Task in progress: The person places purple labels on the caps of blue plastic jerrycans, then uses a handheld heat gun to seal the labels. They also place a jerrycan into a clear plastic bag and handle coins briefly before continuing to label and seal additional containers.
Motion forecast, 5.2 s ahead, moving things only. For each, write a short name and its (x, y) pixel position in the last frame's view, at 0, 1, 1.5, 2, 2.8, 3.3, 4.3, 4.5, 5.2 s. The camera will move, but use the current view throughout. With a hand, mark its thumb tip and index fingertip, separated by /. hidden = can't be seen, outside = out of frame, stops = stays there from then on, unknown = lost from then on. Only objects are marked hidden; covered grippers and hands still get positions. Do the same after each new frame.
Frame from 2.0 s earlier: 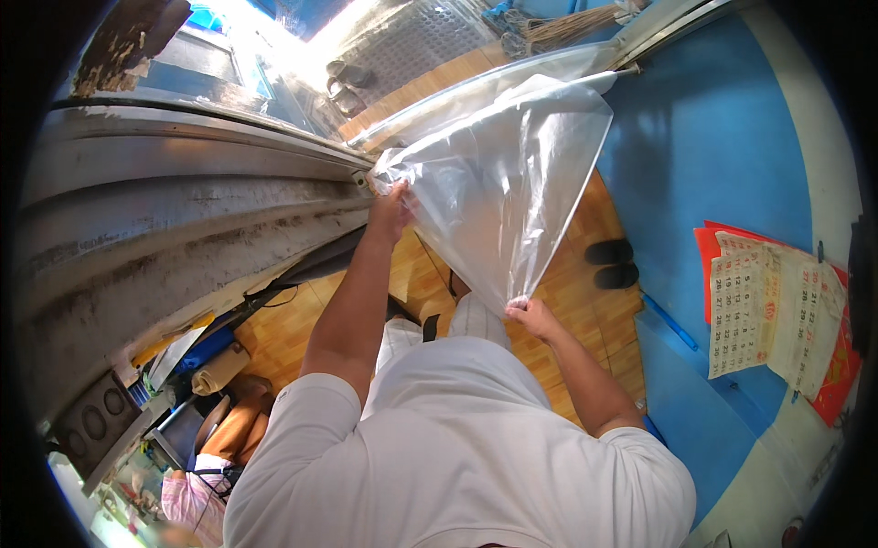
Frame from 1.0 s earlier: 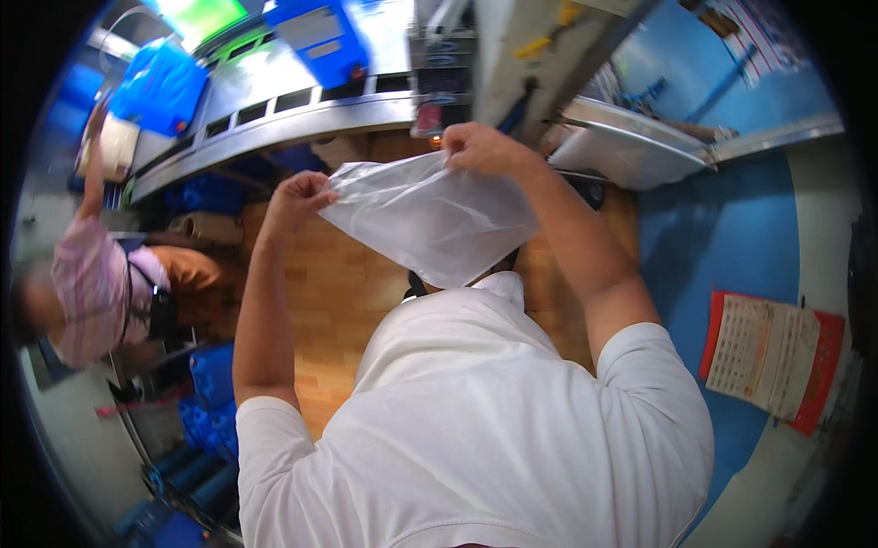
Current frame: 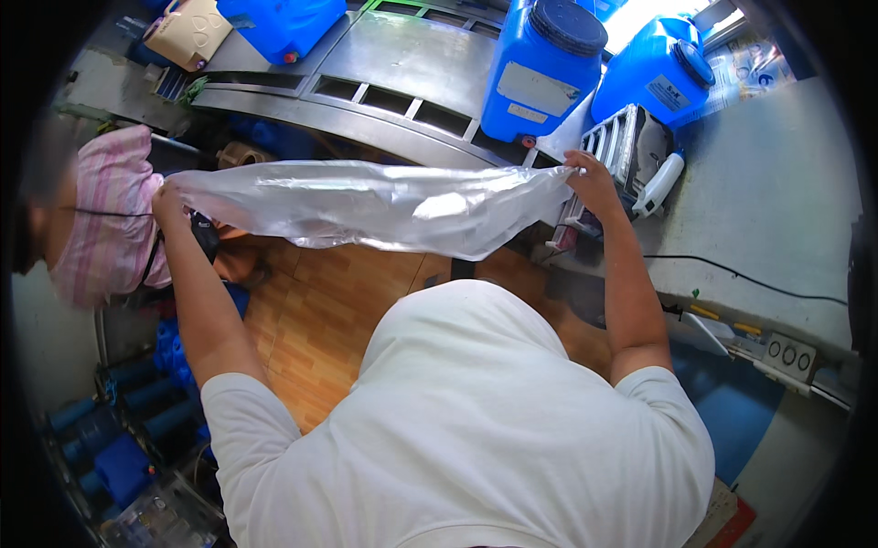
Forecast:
clear plastic bag: (377, 205) (338, 137) (321, 149) (359, 130) (384, 83) (414, 21) (343, 88) (355, 93) (365, 122)
left hand: (178, 175)/(182, 178) (364, 101)/(367, 99) (314, 81)/(317, 85) (277, 43)/(284, 48) (305, 68)/(309, 57) outside (267, 77)/(274, 76) (289, 111)/(290, 99) (273, 129)/(274, 133)
right hand: (567, 167)/(564, 157) (370, 79)/(374, 70) (336, 104)/(348, 105) (458, 207)/(462, 210) (427, 43)/(436, 36) outside (442, 123)/(453, 111) (463, 94)/(463, 86) (455, 170)/(451, 165)

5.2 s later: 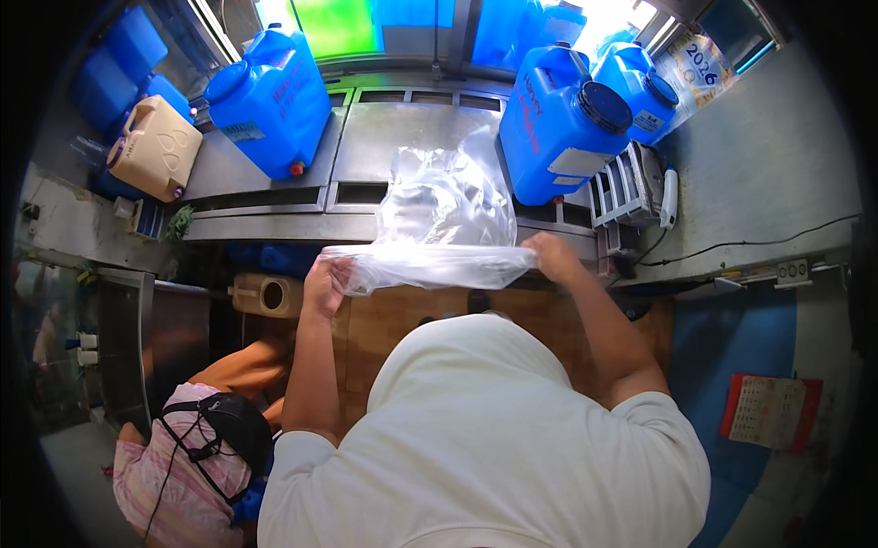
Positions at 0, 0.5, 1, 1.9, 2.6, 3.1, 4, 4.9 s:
clear plastic bag: (439, 226) (444, 229) (442, 175) (438, 108) (422, 123) (419, 133) (431, 144) (433, 155)
dark blue round jerrycan lid: (605, 107) (605, 107) (605, 107) (605, 107) (605, 107) (605, 107) (605, 107) (622, 129)
left hand: (331, 254)/(335, 257) (342, 240)/(343, 244) (329, 211)/(327, 209) (345, 159)/(342, 157) (324, 102)/(337, 99) (334, 133)/(335, 136) (345, 133)/(361, 140) (426, 151)/(419, 142)
right hand: (533, 249)/(526, 245) (515, 293)/(514, 275) (517, 222)/(508, 219) (516, 138)/(508, 140) (500, 165)/(507, 164) (510, 156)/(509, 147) (522, 131)/(502, 136) (591, 83)/(598, 69)

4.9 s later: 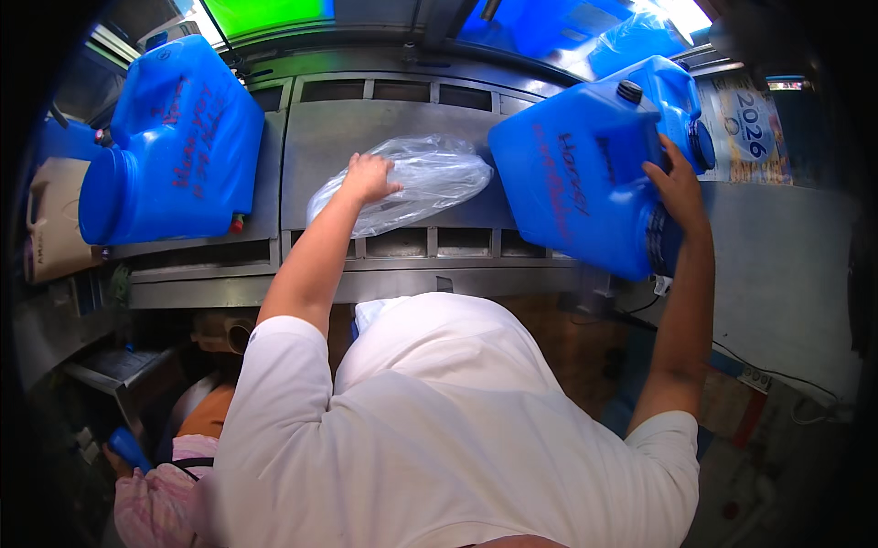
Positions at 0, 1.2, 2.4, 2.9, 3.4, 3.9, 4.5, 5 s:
clear plastic bag: (409, 185) (323, 218) (375, 247) (448, 225) (457, 195) (431, 206) (387, 227) (377, 198)
blue jerrycan marked Harvey: (583, 178) (371, 154) (375, 164) (398, 170) (402, 159) (402, 159) (402, 159) (373, 213)
dark blue round jerrycan lid: (664, 240) (507, 84) (467, 103) (442, 112) (545, 130) (545, 130) (545, 130) (536, 133)
left hand: (400, 182)/(388, 164) (323, 222)/(310, 215) (279, 216)/(278, 209) (339, 171)/(338, 117) (248, 185)/(250, 175) (265, 201)/(262, 198) (228, 168)/(233, 170) (59, 200)/(66, 178)
right hand: (648, 163)/(657, 133) (387, 143)/(357, 114) (427, 225)/(425, 222) (461, 224)/(456, 229) (476, 160)/(474, 161) (495, 151)/(491, 150) (550, 116)/(543, 113) (660, 86)/(650, 62)

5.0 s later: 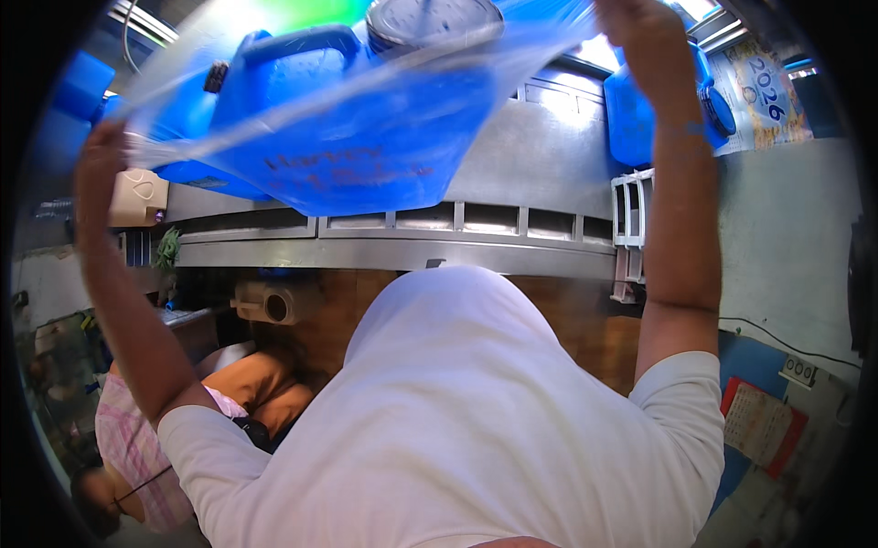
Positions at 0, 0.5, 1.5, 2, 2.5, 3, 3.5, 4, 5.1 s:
clear plastic bag: (364, 116) (341, 125) (393, 70) (408, 65) (408, 68) (432, 76) (422, 62) (419, 67) (426, 146)
blue jerrycan marked Harvey: (357, 123) (339, 158) (395, 91) (421, 74) (421, 74) (421, 74) (421, 74) (421, 74) (409, 80)
dark blue round jerrycan lid: (434, 25) (421, 82) (382, 78) (412, 64) (412, 64) (412, 64) (412, 64) (412, 64) (388, 37)
right hand: outside (680, 11)/outside (445, 98)/(461, 86) (473, 133)/(477, 105) (481, 100)/(483, 101) (512, 96)/(510, 99) (485, 3)/(486, 5) (512, 51)/(514, 45) (427, 59)/(398, 34)

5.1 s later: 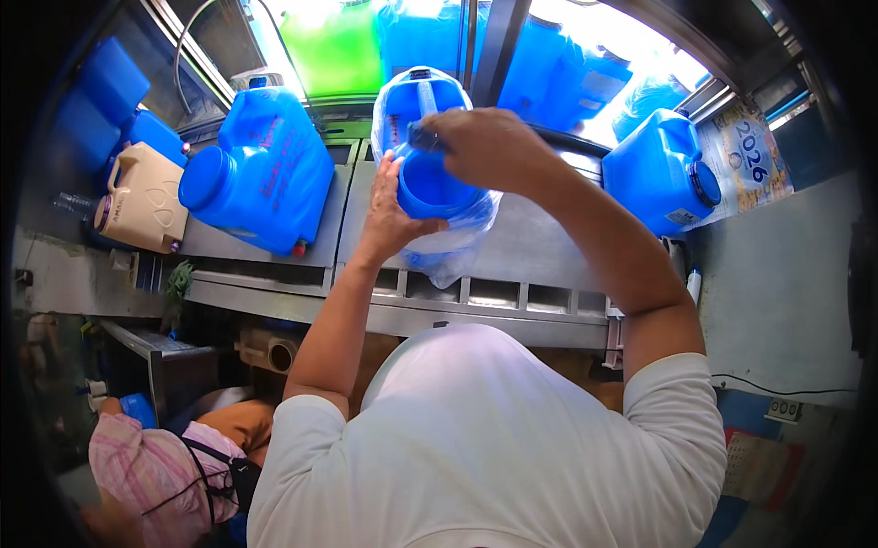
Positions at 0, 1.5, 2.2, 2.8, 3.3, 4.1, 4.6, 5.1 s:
clear plastic bag: (442, 226) (463, 165) (467, 160) (446, 172) stops
blue jerrycan marked Harvey: (432, 164) (443, 151) (453, 153) (446, 159) stops
dark blue round jerrycan lid: (428, 137) (505, 226) stops
blue jerrycan with light blue lid and red writing: (261, 171) (261, 171) (261, 171) (261, 171) (261, 172) (401, 332) (574, 253) (590, 223)
left hand: (443, 228)/(398, 157) (441, 240)/(396, 161) (451, 233)/(404, 160) (230, 203)/(162, 210) (234, 199)/(175, 186) (380, 451)/(310, 385) (582, 333)/(578, 287) (610, 298)/(606, 221)
right hand: (457, 157)/(433, 129) (479, 131)/(469, 141) (490, 277)/(488, 260) (531, 285)/(535, 268) (519, 351)/(528, 338) (542, 356)/(548, 340) (614, 287)/(611, 275) (604, 275)/(636, 221)

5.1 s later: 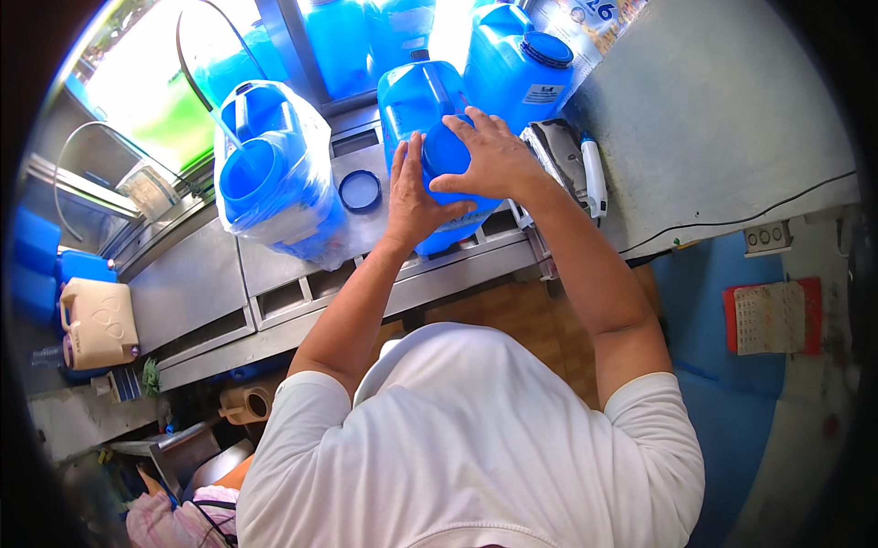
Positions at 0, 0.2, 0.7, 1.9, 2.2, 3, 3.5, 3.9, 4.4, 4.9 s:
blue jerrycan with light blue lid and red writing: (436, 148) (433, 143) (424, 149) (420, 156) stops
metal-framed sliding glass window: (377, 41) (377, 41) (377, 41) (377, 41) (377, 41) (377, 41) (377, 41) (395, 13) (310, 30) (245, 42)
left hand: (470, 209)/(414, 136) (469, 205)/(417, 134) (454, 206)/(400, 135) (422, 59)/(403, 56) (429, 62)/(412, 57) (434, 68)/(404, 55) (412, 57)/(393, 47) (388, 45)/(373, 37) (422, 44)/(401, 33) (414, 45)/(395, 35)
right hand: (435, 188)/(451, 118) (442, 170)/(469, 115) (539, 252)/(538, 242) (575, 244)/(570, 243) (570, 237)/(574, 230) (561, 239)/(565, 233) outside outside outside outside

